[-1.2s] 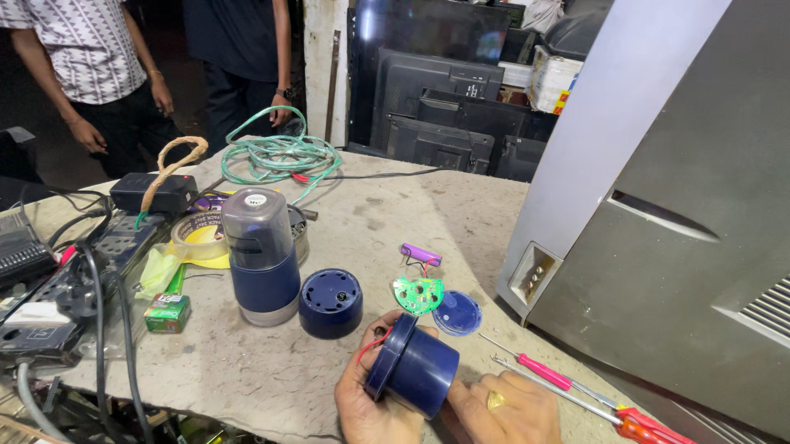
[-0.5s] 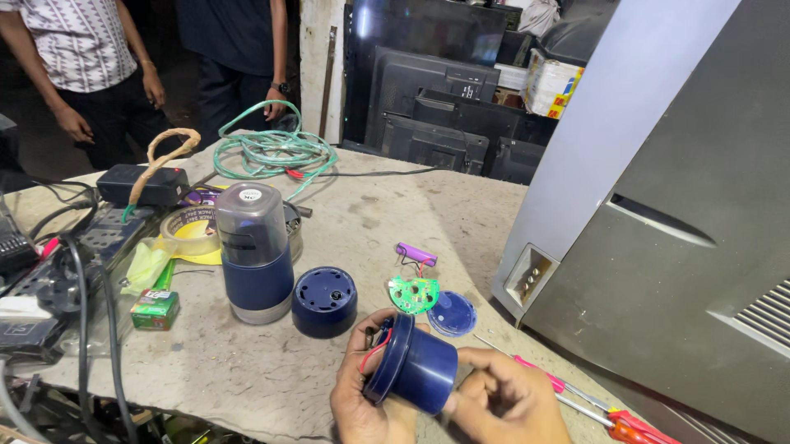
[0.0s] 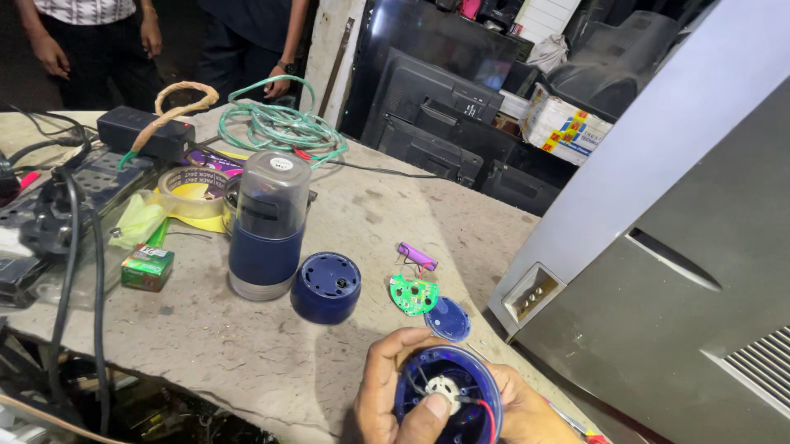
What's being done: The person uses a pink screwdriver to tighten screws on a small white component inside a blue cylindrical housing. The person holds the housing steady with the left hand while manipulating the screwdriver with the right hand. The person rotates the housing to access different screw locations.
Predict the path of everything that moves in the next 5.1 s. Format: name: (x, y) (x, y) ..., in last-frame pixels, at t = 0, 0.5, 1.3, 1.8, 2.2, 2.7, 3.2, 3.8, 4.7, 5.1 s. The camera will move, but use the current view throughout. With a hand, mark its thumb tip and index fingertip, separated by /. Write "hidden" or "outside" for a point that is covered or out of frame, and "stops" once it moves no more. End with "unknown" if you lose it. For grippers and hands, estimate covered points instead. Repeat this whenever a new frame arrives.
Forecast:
blue cylindrical motor housing: (448, 398) (484, 432) outside (456, 406) (480, 418) (484, 422) (477, 414) (455, 399) (404, 373) (418, 380)
left hand: (435, 397)/(422, 332) (482, 442)/(456, 370) outside/(466, 356) (459, 412)/(443, 299) (471, 424)/(473, 315) (474, 426)/(475, 316) (462, 423)/(467, 335) (433, 398)/(420, 305) (374, 358)/(402, 338) (379, 363)/(402, 324)
right hand: (459, 409)/(437, 385) (482, 384)/(480, 404) (451, 408)/(434, 411) (459, 375)/(446, 379) (475, 386)/(436, 373) (465, 390)/(431, 369) (466, 397)/(428, 370) (485, 415)/(455, 402) (450, 398)/(450, 419) (447, 411)/(460, 400)

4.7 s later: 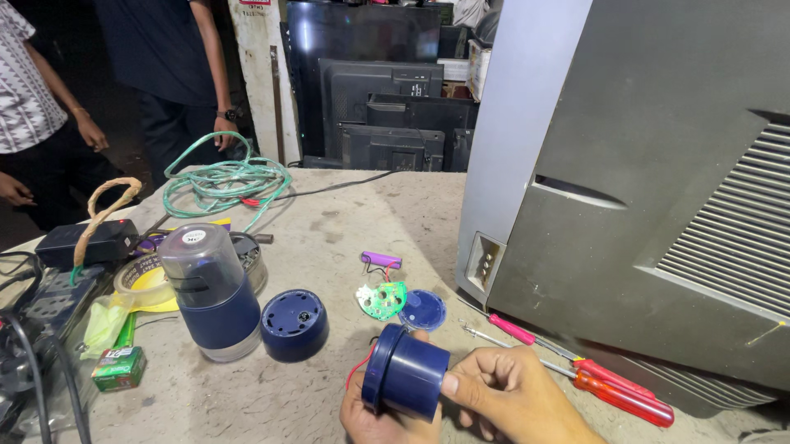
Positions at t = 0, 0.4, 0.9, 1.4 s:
blue cylindrical motor housing: (406, 372) (416, 376) (412, 371) (433, 365)
left hand: (375, 368)/(397, 340) (378, 373)/(392, 327) (404, 377)/(347, 328) (421, 375)/(366, 315)
right hand: (452, 382)/(460, 401) (448, 397)/(454, 383) (481, 363)/(478, 354) (448, 376)/(448, 340)

